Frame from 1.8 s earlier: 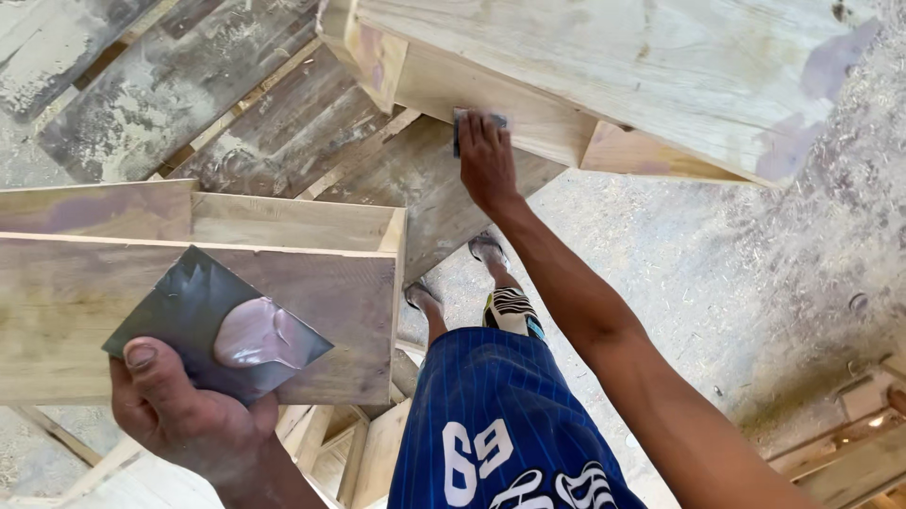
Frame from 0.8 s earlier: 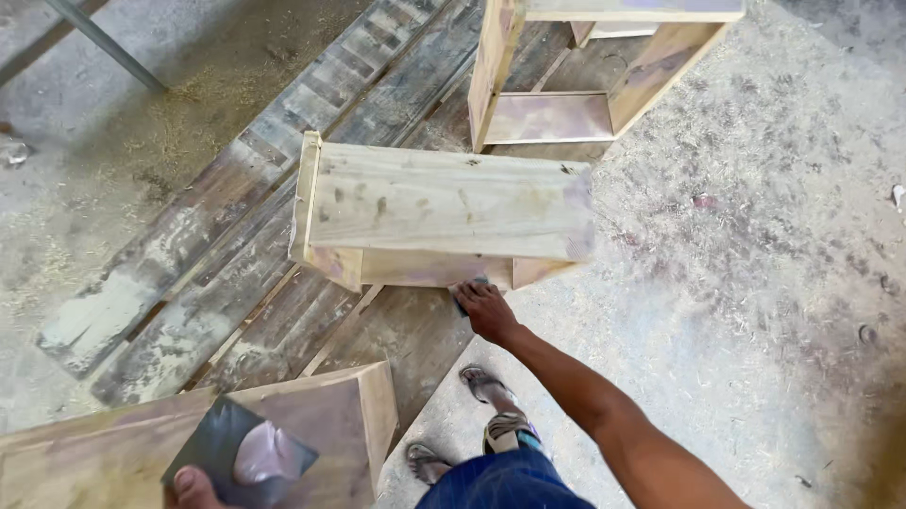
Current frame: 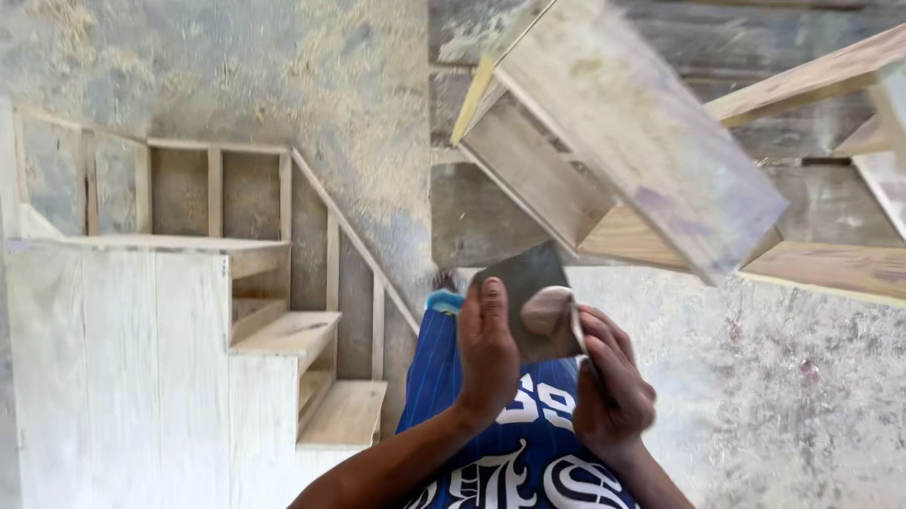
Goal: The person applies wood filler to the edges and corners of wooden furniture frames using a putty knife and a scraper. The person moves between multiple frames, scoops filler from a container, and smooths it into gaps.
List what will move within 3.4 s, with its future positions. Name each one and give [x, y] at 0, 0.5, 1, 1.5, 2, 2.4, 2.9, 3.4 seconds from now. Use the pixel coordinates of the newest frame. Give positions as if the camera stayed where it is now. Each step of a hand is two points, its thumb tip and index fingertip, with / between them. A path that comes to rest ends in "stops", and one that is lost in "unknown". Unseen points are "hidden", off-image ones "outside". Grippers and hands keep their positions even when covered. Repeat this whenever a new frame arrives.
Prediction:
square metal plate with pink filler blob: [528, 303] [471, 322] [473, 247] [363, 198] [365, 252] [372, 250] [373, 254] [366, 269]
dark metal putty scraper: [582, 336] [544, 298] [501, 230] [496, 151] [493, 161] [527, 178] [534, 174] hidden
left hand: [493, 279]/[514, 291] [437, 275]/[461, 284] [445, 217]/[460, 224] [332, 193]/[347, 193] [340, 244]/[355, 242] [344, 242]/[358, 241] [345, 247]/[357, 245] [339, 264]/[351, 261]
right hand: [586, 351]/[591, 329] [557, 305]/[538, 281] [511, 260]/[486, 247] [516, 153]/[488, 148] [512, 161]/[485, 155] [531, 188]/[514, 179] [536, 171]/[523, 173] [517, 166]/[498, 176]

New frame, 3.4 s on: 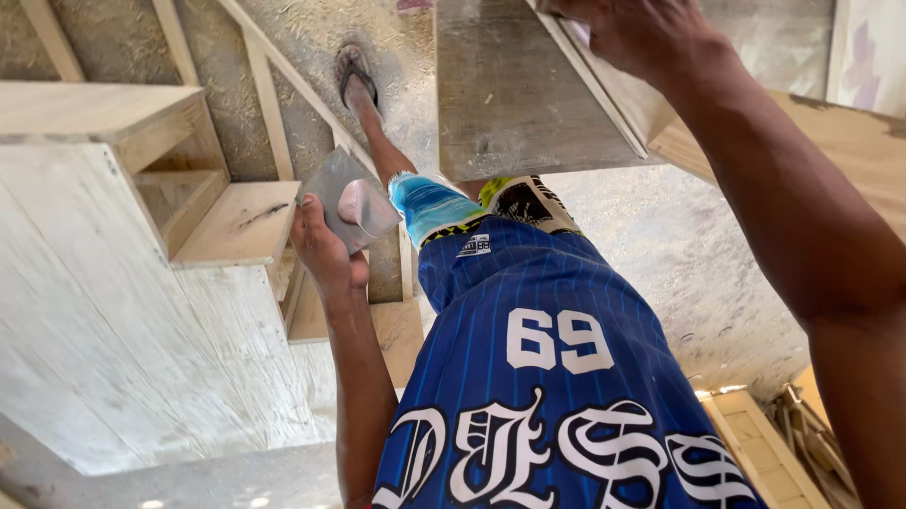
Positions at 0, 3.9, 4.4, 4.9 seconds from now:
square metal plate with pink filler blob: [348, 201] [298, 55] [306, 26] [289, 45]
left hand: [306, 200]/[322, 188] outside/[278, 6] outside outside

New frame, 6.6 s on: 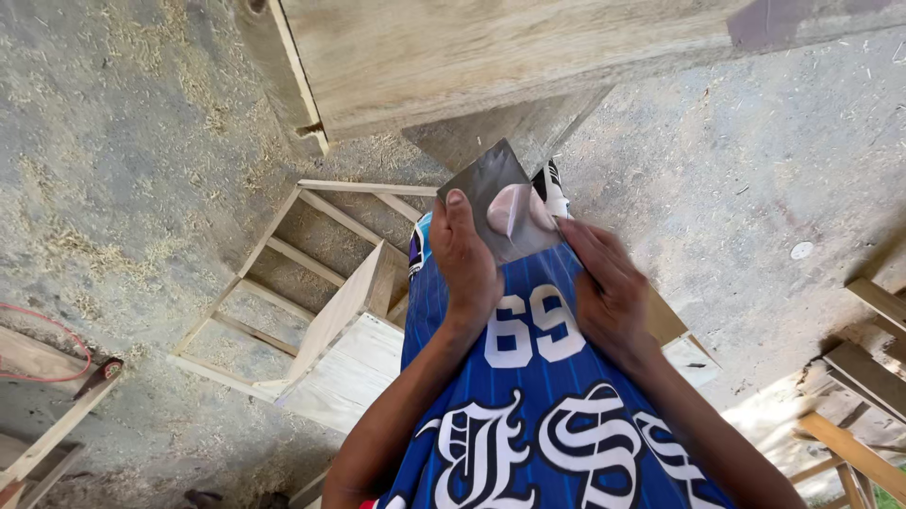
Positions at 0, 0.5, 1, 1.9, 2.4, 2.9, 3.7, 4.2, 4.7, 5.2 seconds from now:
square metal plate with pink filler blob: [500, 205] [528, 224] [524, 198] [441, 185] [439, 204] [441, 199] [436, 205] [432, 214] [412, 209] [419, 210]
dark metal putty scraper: [565, 230] [624, 233] [596, 282] hidden hidden hidden hidden hidden hidden hidden
left hand: [451, 187]/[478, 193] [502, 183]/[527, 188] [491, 163]/[517, 166] [390, 168]/[400, 152] [402, 183]/[419, 174] [405, 180]/[423, 176] [401, 187]/[415, 190] [389, 188]/[405, 182] [374, 192]/[387, 185] [383, 196]/[399, 190]
right hand: [593, 265]/[573, 230] [648, 240]/[633, 220] [595, 312]/[572, 291] [596, 63]/[594, 49] [588, 44]/[591, 30] [575, 66]/[580, 51] [583, 33]/[589, 24] [561, 40]/[568, 25] [586, 60]/[597, 36] [552, 76]/[562, 47]

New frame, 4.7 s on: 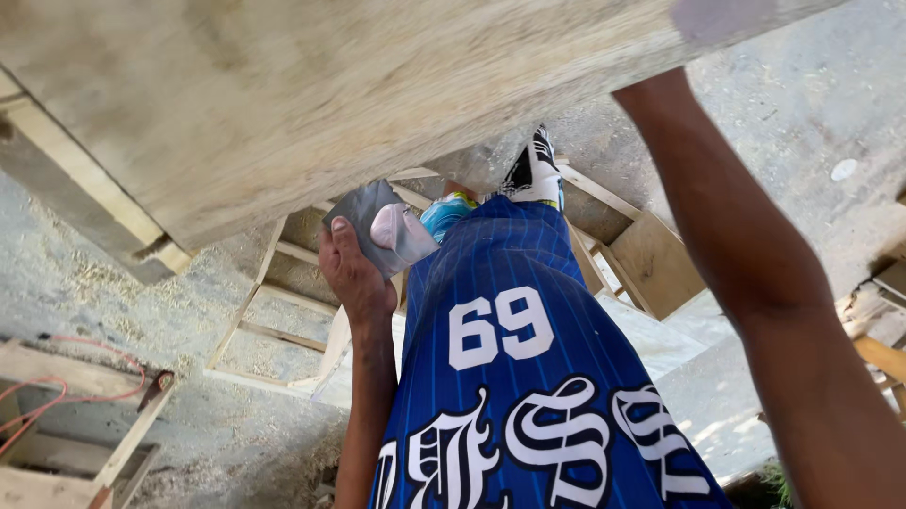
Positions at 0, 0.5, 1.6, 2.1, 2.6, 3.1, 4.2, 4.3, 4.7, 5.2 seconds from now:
square metal plate with pink filler blob: [381, 229] [389, 228] [389, 226] [429, 234] [386, 300] [312, 361] [271, 450] [261, 448] [190, 368] [224, 355]
dark metal putty scraper: hidden hidden hidden [458, 239] [565, 265] [652, 232] hidden hidden outside hidden
left hand: [336, 219]/[350, 208] [346, 221]/[365, 210] [350, 221]/[367, 210] [366, 232]/[395, 223] [319, 281]/[355, 264] [249, 347]/[285, 327] [189, 475]/[199, 444] [190, 478]/[200, 445] [104, 374]/[127, 330] [134, 342]/[167, 286]
right hand: [558, 18]/outside [523, 43]/[529, 6] [535, 25]/outside [499, 263]/[453, 240] [566, 284]/[535, 254] [685, 258]/[660, 190] unknown

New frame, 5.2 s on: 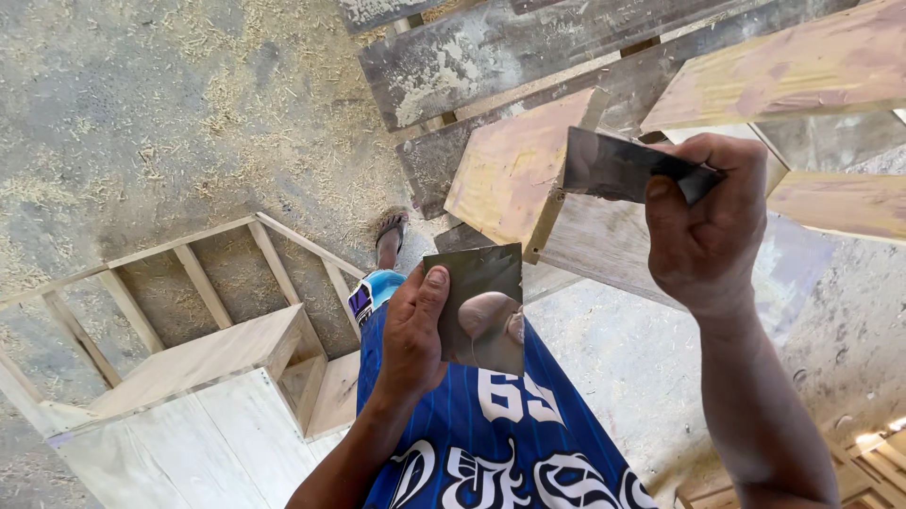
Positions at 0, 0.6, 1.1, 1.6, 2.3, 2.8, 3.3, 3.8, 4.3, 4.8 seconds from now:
square metal plate with pink filler blob: [477, 308] [499, 311] [518, 305] [454, 308] [385, 229] [377, 235] [400, 271] [394, 75] [450, 3] outside
dark metal putty scraper: [634, 170] [610, 187] [621, 124] [669, 256] [601, 299] [625, 361] [606, 295] [650, 313] [623, 262] [615, 244]
left hand: [435, 271]/[466, 258] [458, 276]/[488, 260] [480, 271]/[508, 261] [417, 261]/[449, 256] [358, 182]/[390, 189] [337, 185]/[372, 187] [353, 228]/[385, 227] outside/[400, 30] outside outside
right hand: [663, 176]/[688, 159] [648, 177]/[650, 175] [644, 109]/[635, 87] [682, 207]/[657, 212] [572, 203]/[568, 221] [562, 264]/[580, 283] [552, 228]/[545, 212] [687, 287]/[687, 268] [636, 273]/[663, 281] [622, 253]/[657, 258]

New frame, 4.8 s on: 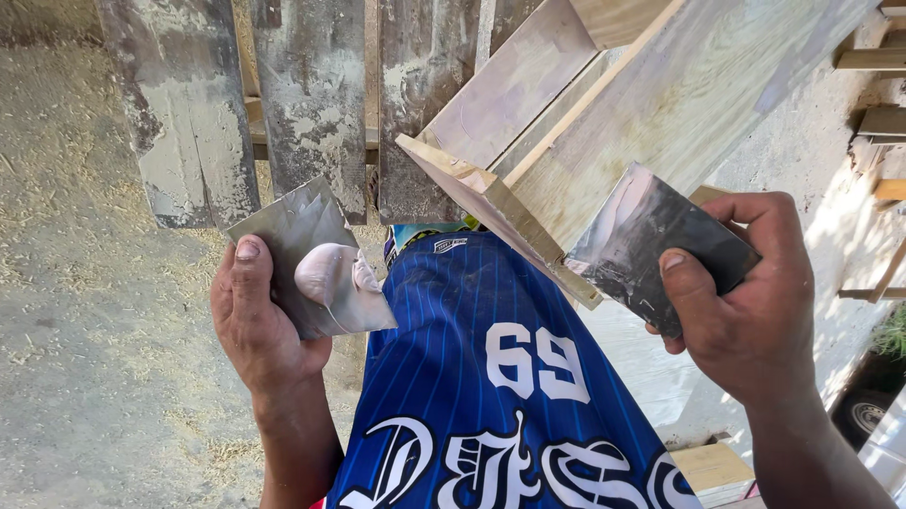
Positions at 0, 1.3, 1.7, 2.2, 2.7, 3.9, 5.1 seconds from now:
square metal plate with pink filler blob: [311, 262] [351, 311] [457, 328] [432, 340] [408, 330] [300, 306] [351, 324]
dark metal putty scraper: [655, 250] [869, 220] [730, 253] [624, 201] [619, 199] [638, 238] [655, 266]
left hand: [241, 241]/[277, 238] [253, 310]/[303, 287] [376, 332]/[406, 299] [361, 359]/[385, 322] [332, 336]/[363, 303] [210, 308]/[252, 277] [267, 323]/[300, 299]
right hand: [671, 256]/[703, 219] outside [733, 266]/[762, 231] [620, 191]/[614, 163] [616, 188]/[616, 172] [673, 216]/[671, 198] [684, 291]/[698, 282]

